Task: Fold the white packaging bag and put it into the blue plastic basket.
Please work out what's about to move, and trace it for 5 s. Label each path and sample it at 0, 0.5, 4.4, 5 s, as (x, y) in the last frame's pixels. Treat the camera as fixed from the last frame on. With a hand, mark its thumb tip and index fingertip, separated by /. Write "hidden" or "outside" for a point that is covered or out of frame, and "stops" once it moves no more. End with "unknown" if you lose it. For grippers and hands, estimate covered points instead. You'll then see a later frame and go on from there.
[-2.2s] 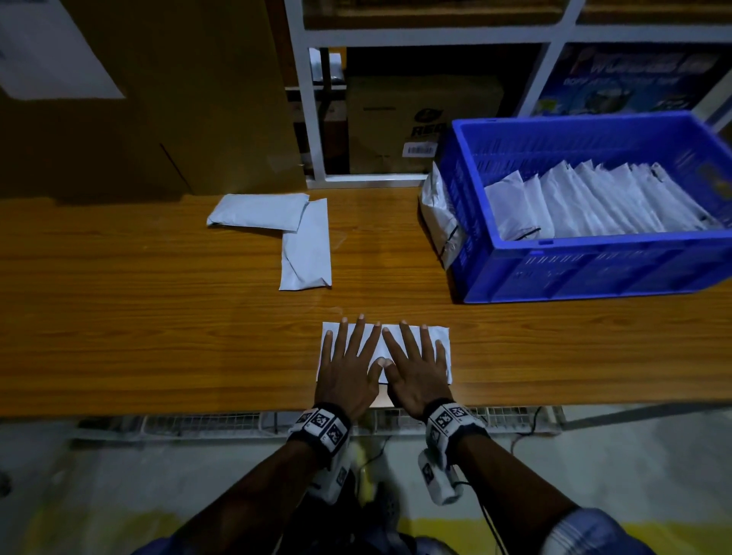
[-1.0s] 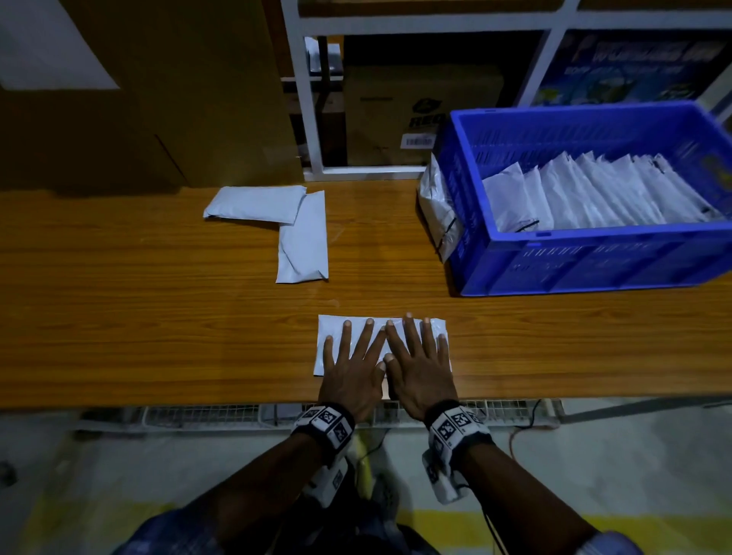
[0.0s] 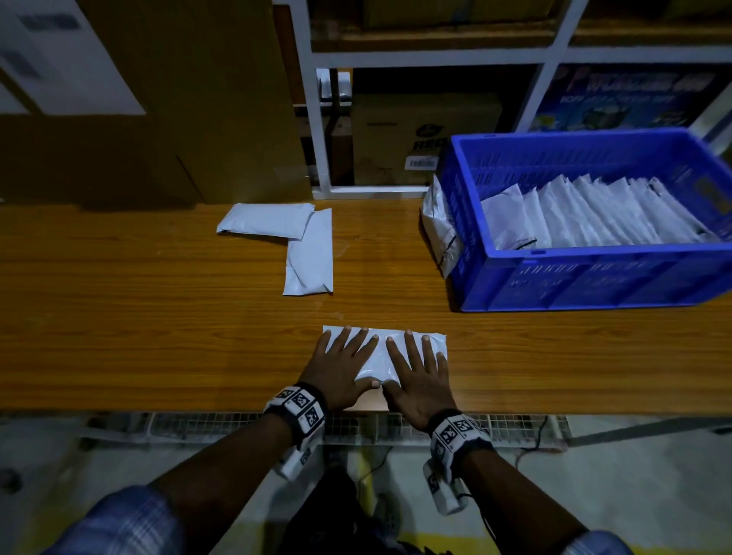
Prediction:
white packaging bag: (383, 356) (377, 338) (505, 224) (505, 224)
left hand: (380, 381)/(373, 337) (369, 357)/(372, 313) (517, 175)/(517, 176) (392, 250)/(413, 222)
right hand: (386, 380)/(392, 338) (398, 360)/(383, 311) (517, 172)/(513, 182) (393, 247)/(398, 237)

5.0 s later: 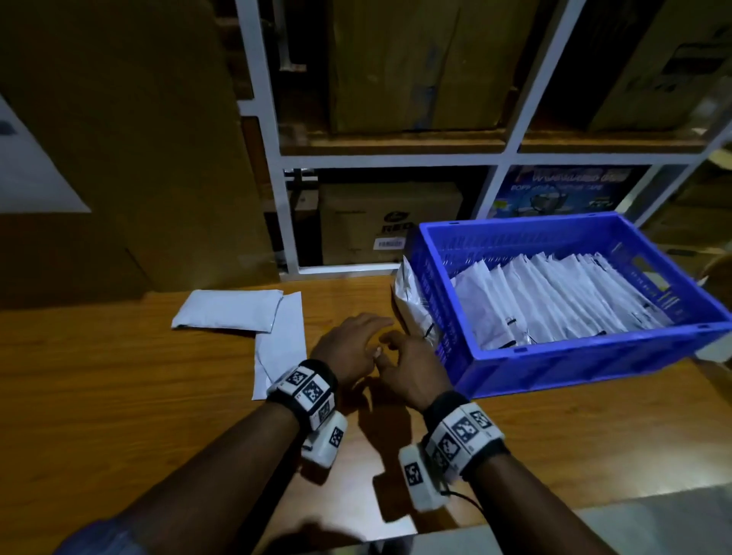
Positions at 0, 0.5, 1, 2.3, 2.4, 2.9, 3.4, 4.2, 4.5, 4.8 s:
white packaging bag: (412, 303) (407, 287) (400, 304) (366, 477) (368, 475) stops
left hand: (375, 351)/(393, 319) (386, 307)/(400, 281) (398, 320)/(411, 287) (351, 487)/(345, 444) (352, 483)/(349, 443) (349, 479)/(343, 440) (348, 480)/(342, 441) (365, 471)/(356, 438) (368, 472)/(358, 441) (357, 472)/(344, 433)
right hand: (377, 353)/(379, 337) (397, 320)/(411, 291) (398, 338)/(409, 306) (365, 481)/(364, 441) (366, 484)/(367, 443) (364, 476)/(366, 439) (365, 471)/(360, 434) (380, 464)/(373, 432) (384, 470)/(381, 433) (385, 469)/(380, 433)

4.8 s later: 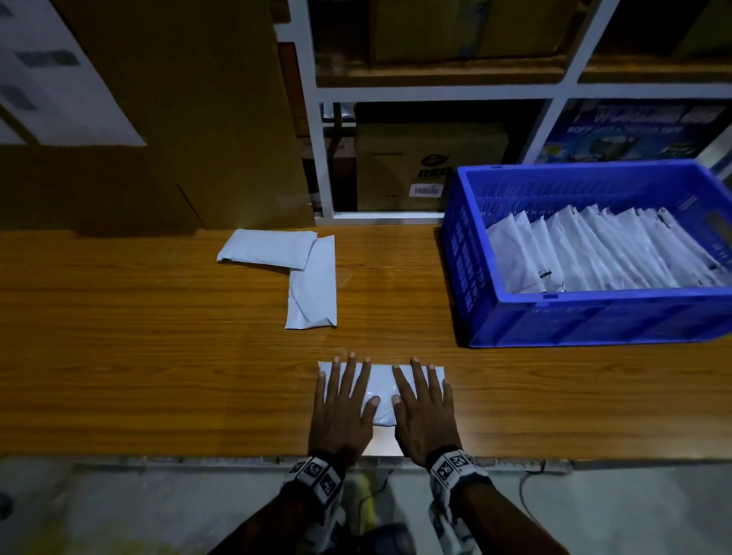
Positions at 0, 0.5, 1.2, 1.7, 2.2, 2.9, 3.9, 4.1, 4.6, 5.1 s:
left hand: (375, 397)/(366, 363) (365, 402)/(361, 369) (378, 402)/(373, 370) (376, 398)/(373, 366) (375, 402)/(371, 365) (347, 406)/(363, 380) (374, 401)/(373, 368) (374, 403)/(372, 370) (385, 408)/(387, 372) (387, 407)/(390, 379)
right hand: (401, 397)/(400, 367) (382, 395)/(381, 363) (395, 392)/(392, 361) (393, 398)/(392, 367) (402, 410)/(392, 357) (401, 410)/(392, 363) (388, 404)/(390, 374) (397, 397)/(401, 366) stops

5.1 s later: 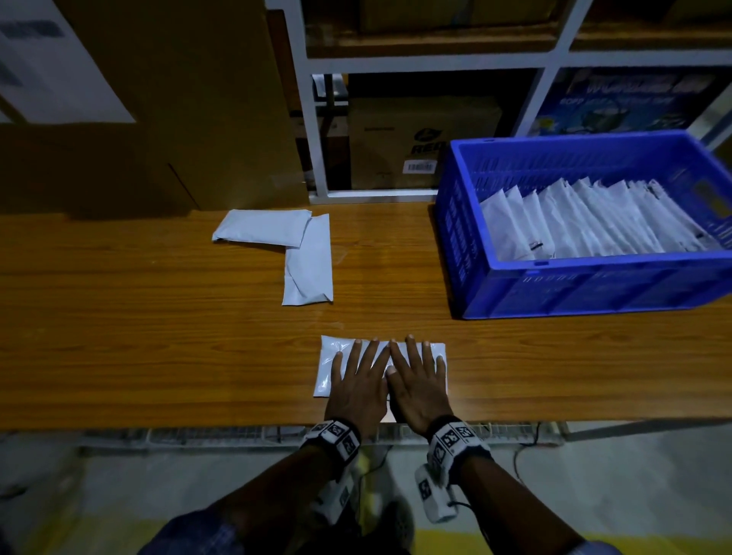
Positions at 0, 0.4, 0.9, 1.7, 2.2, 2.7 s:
white packaging bag: (382, 368) (380, 369) (382, 369) (381, 370) (381, 365) (374, 332)
left hand: (384, 377)/(386, 350) (381, 372)/(377, 341) (371, 377)/(366, 345) (379, 391)/(367, 346) (371, 382)/(371, 341) (350, 346)/(363, 304)
right hand: (395, 368)/(395, 339) (393, 373)/(395, 343) (386, 379)/(384, 347) (386, 380)/(384, 347) (386, 400)/(382, 344) (384, 352)/(372, 307)

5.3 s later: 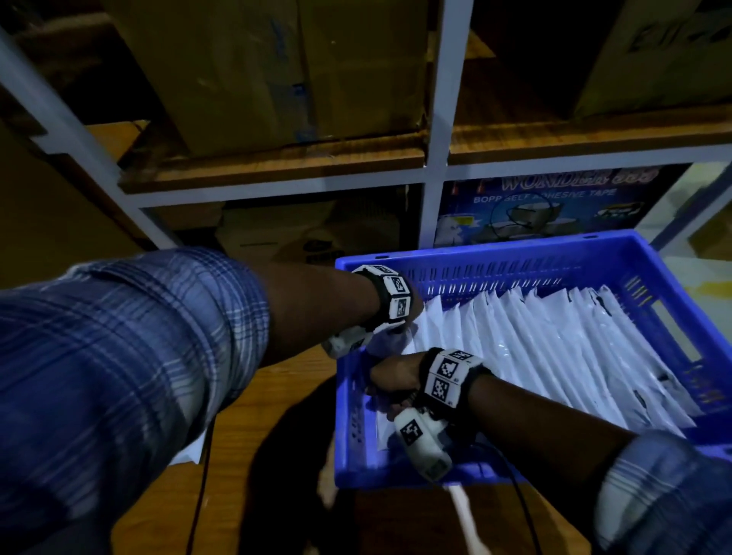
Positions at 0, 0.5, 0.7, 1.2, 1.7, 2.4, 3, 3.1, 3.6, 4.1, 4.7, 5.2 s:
white packaging bag: (395, 360) (407, 370) (404, 375) (375, 387) stops
white packaging bag: (189, 451) (189, 451) (189, 451) (189, 451) (155, 410) (194, 419) (201, 528) (201, 546) outside outside stops
right hand: (371, 383)/(370, 389) (375, 377)/(377, 381) (377, 362)/(381, 373) (293, 365)/(305, 326) (173, 450)/(169, 404) (214, 414)/(180, 399) outside/(203, 515) outside/(200, 534) outside/(196, 539) outside/(212, 540) stops

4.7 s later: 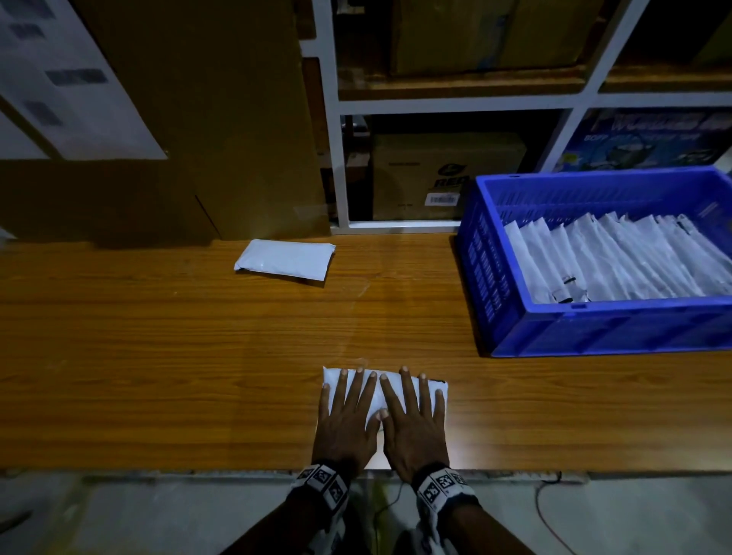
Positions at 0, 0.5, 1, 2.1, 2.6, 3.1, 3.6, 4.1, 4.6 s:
white packaging bag: (384, 399) (381, 403) (382, 403) (385, 389) (394, 393) (402, 386) (400, 384) stops
left hand: (377, 411)/(370, 375) (381, 410)/(373, 377) (378, 410)/(371, 375) (369, 398)/(352, 356) (359, 426)/(372, 399) (397, 417)/(387, 383) (390, 400)/(387, 366) (392, 401)/(381, 368) (390, 395)/(382, 363)
right hand: (389, 414)/(391, 378) (390, 417)/(386, 380) (393, 410)/(391, 375) (418, 383)/(411, 361) (425, 415)/(410, 368) (404, 416)/(402, 378) (405, 409)/(405, 372) (406, 390)/(403, 359) (409, 388)/(403, 358)

